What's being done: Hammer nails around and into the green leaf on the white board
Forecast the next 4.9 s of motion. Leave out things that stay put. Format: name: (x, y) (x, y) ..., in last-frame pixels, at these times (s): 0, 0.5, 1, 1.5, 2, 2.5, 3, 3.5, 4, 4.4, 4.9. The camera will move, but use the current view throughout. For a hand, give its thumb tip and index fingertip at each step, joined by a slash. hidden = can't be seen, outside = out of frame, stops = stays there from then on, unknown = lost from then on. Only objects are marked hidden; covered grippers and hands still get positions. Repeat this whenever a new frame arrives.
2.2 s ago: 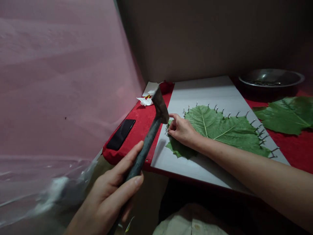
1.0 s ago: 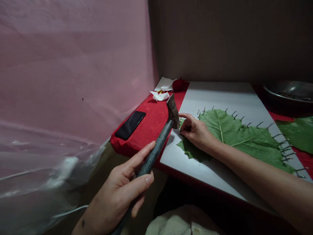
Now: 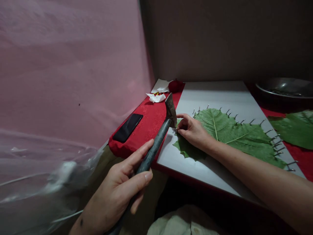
hammer with dark handle: (158, 143) (160, 141) (165, 141) (155, 140) (154, 142) (159, 139) (156, 139) (150, 131) (149, 136) stops
small steel nail: (176, 129) (176, 129) (177, 129) (177, 128) (177, 129) (176, 130) (176, 131) (177, 126) (179, 124) (186, 125) (177, 132)
left hand: (153, 169)/(152, 143) (155, 168)/(153, 143) (158, 170)/(157, 144) (148, 172)/(144, 145) (147, 170)/(147, 145) (155, 167)/(152, 140) (154, 163)/(150, 137) (155, 134)/(153, 128) (184, 158)/(180, 141) (185, 157)/(178, 140) (184, 152)/(174, 136)
right hand: (180, 131)/(174, 118) (179, 131)/(174, 118) (179, 130)/(175, 119) (182, 130)/(175, 119) (181, 132)/(174, 119) (182, 133)/(173, 121) (181, 133)/(174, 120) (181, 127)/(176, 122) (183, 121)/(182, 116) (185, 120)/(184, 118) (178, 133)/(177, 131)

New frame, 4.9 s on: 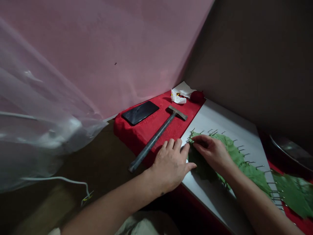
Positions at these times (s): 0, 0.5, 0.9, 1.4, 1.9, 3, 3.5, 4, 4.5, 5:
hammer with dark handle: (159, 133) (159, 133) (159, 133) (159, 133) (159, 133) (159, 133) (161, 125) (179, 140) (185, 150) (185, 146)
left hand: (195, 166)/(189, 145) (182, 147)/(187, 143) (189, 139)/(190, 139) (192, 143)/(190, 136) (193, 142)/(191, 135) (167, 140)/(166, 129) (170, 126)/(167, 122) (186, 155)/(187, 135) (185, 168)/(193, 144) (195, 160)/(190, 137)

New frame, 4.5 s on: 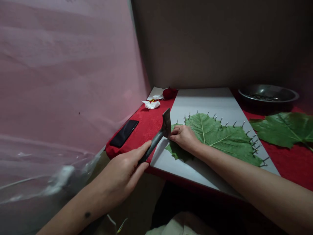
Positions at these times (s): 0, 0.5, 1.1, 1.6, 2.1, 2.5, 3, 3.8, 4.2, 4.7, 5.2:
hammer with dark handle: (151, 148) (150, 145) (150, 137) (152, 147) (150, 139) (150, 139) (151, 142) (152, 139) (144, 139) (144, 134) (144, 139)
left hand: (147, 162)/(152, 141) (150, 153)/(151, 136) (149, 153)/(150, 133) (150, 159)/(151, 139) (151, 150)/(149, 133) (151, 153)/(151, 135) (152, 154)/(153, 135) (150, 157)/(151, 135) (142, 152)/(141, 134) (150, 137)/(147, 130) (172, 151)/(174, 144)
right hand: (171, 136)/(168, 138) (172, 137)/(168, 138) (172, 136)/(168, 138) (173, 136)/(168, 138) (173, 137)/(169, 139) (173, 137)/(172, 142) (174, 137)/(170, 142) (174, 137)/(169, 141) (174, 136)/(169, 139) (177, 135)/(171, 136) (182, 130)/(174, 133)

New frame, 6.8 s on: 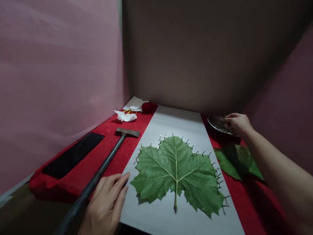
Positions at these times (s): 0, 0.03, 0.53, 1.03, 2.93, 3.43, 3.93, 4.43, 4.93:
hammer with dark handle: (106, 163) (106, 163) (106, 163) (106, 163) (106, 163) (109, 160) (93, 156) (93, 158) (96, 161)
small steel nail: hidden hidden (184, 143) (151, 177) hidden hidden (150, 165) (152, 167) (155, 165)
left hand: (125, 188)/(132, 174) (125, 188)/(132, 174) (143, 196)/(148, 181) (140, 200)/(146, 185) (90, 179)/(96, 163) (103, 167)/(107, 156) (98, 170)/(97, 152) (102, 165)/(101, 158) (103, 167)/(104, 161)

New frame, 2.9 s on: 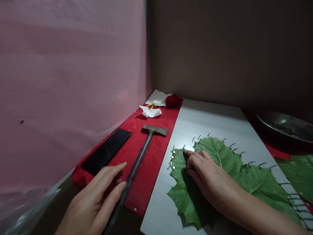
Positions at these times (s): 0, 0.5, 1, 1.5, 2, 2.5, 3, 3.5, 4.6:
hammer with dark handle: (139, 160) (139, 159) (127, 156) (125, 158) (128, 161) (131, 160) (132, 160) (133, 160) (135, 166)
small steel nail: hidden hidden (192, 174) (195, 177) (200, 175) (192, 161) (188, 159) (190, 159) (175, 168)
left hand: (126, 182)/(129, 164) (135, 167)/(137, 154) (135, 176)/(129, 151) (137, 168)/(133, 158) (137, 170)/(135, 161) (141, 169)/(137, 163) (141, 170)/(136, 175) (141, 171)/(136, 176) (142, 173)/(140, 176)
right hand: (193, 169)/(193, 174) (195, 166)/(195, 171) (194, 170)/(192, 173) (195, 179)/(190, 170) (198, 173)/(198, 180) (194, 160)/(198, 168) (189, 158)/(194, 164) (190, 158)/(194, 165) (179, 171)/(175, 168)

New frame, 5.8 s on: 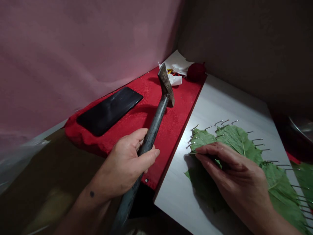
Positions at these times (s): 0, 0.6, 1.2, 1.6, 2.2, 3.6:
hammer with dark handle: (149, 140) (150, 142) (150, 141) (150, 142) (150, 143) (163, 218)
left hand: (159, 148)/(156, 150) (159, 148)/(155, 149) (159, 148)/(149, 153) (158, 150)/(151, 153) (156, 150)/(153, 153) unknown
right hand: (201, 155)/(198, 156) (199, 155)/(196, 156) (196, 153)/(194, 155) (195, 153)/(192, 153) (195, 154)/(191, 154) (192, 153)/(193, 156)

